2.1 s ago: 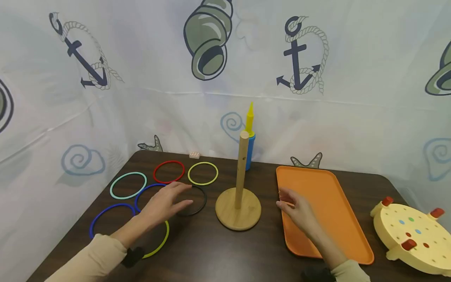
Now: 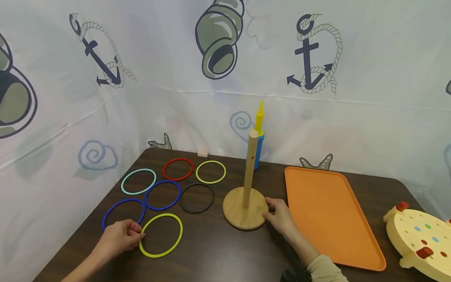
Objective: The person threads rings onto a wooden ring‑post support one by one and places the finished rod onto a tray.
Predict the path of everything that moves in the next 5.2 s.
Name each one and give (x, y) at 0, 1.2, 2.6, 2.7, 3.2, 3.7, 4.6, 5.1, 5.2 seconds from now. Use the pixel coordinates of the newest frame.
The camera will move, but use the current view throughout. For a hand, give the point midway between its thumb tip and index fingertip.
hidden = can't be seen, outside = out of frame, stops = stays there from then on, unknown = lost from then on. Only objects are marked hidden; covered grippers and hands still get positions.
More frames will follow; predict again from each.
yellow plastic ring: (161, 235) (194, 167) (246, 201) stops
left hand: (137, 234) (177, 166) (225, 192) (226, 194) (226, 195) (188, 184) (112, 201) (108, 209) (108, 210)

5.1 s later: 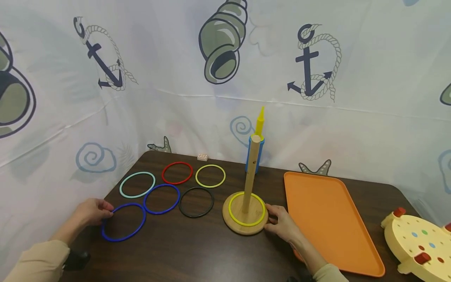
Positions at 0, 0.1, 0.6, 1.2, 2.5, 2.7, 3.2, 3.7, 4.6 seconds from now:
blue plastic ring: (124, 222) (124, 222) (127, 223) (182, 175) (250, 183) (246, 196) (246, 207) stops
left hand: (106, 213) (106, 214) (111, 210) (165, 168) (228, 175) (226, 187) (226, 198) (228, 199) (193, 184)

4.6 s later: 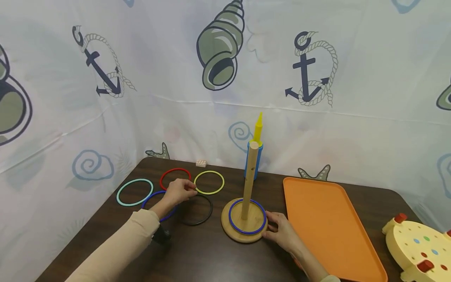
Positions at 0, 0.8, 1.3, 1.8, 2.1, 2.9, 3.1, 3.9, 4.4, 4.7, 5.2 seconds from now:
black plastic ring: (195, 210) (196, 211) (197, 208) (208, 176) (217, 161) (256, 169) (252, 190) (248, 214) stops
left hand: (191, 191) (181, 197) (181, 194) (190, 170) (200, 158) (231, 163) (229, 181) (228, 203) stops

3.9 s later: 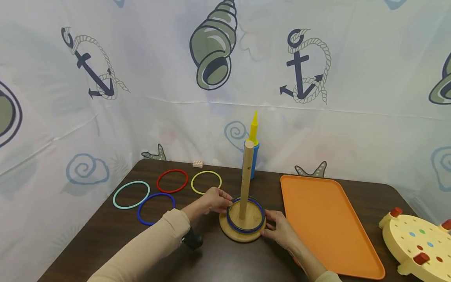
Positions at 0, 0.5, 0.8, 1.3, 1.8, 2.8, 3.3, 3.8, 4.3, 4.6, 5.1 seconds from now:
blue plastic ring: (156, 209) (156, 209) (156, 209) (156, 209) (156, 209) (156, 209) (157, 215) (160, 216) (192, 183) (212, 169) (243, 160)
left hand: (226, 202) (225, 203) (225, 204) (226, 205) (189, 195) (134, 213) (134, 215) (140, 212) (173, 181) (193, 166) (219, 156)

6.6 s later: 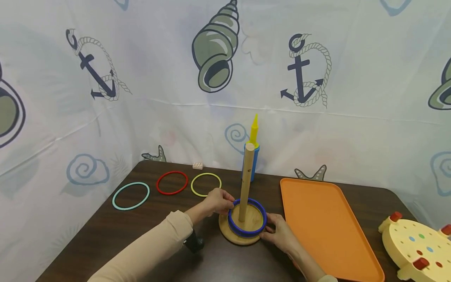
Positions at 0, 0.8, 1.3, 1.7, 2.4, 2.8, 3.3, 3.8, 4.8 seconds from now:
light turquoise plastic ring: (131, 196) (131, 196) (131, 196) (131, 196) (131, 196) (131, 197) (131, 204) (151, 188) (229, 160)
left hand: (228, 205) (190, 193) (142, 187) (118, 191) (110, 200) (109, 202) (107, 207) (132, 189) (206, 155)

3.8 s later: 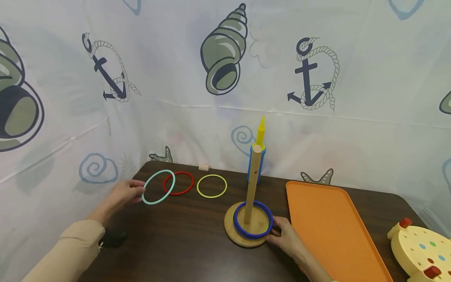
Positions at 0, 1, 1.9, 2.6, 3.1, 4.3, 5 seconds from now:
light turquoise plastic ring: (159, 187) (236, 162) (257, 200) (254, 216) stops
left hand: (139, 188) (213, 156) (236, 189) (236, 202) (234, 204) (178, 180) (159, 181)

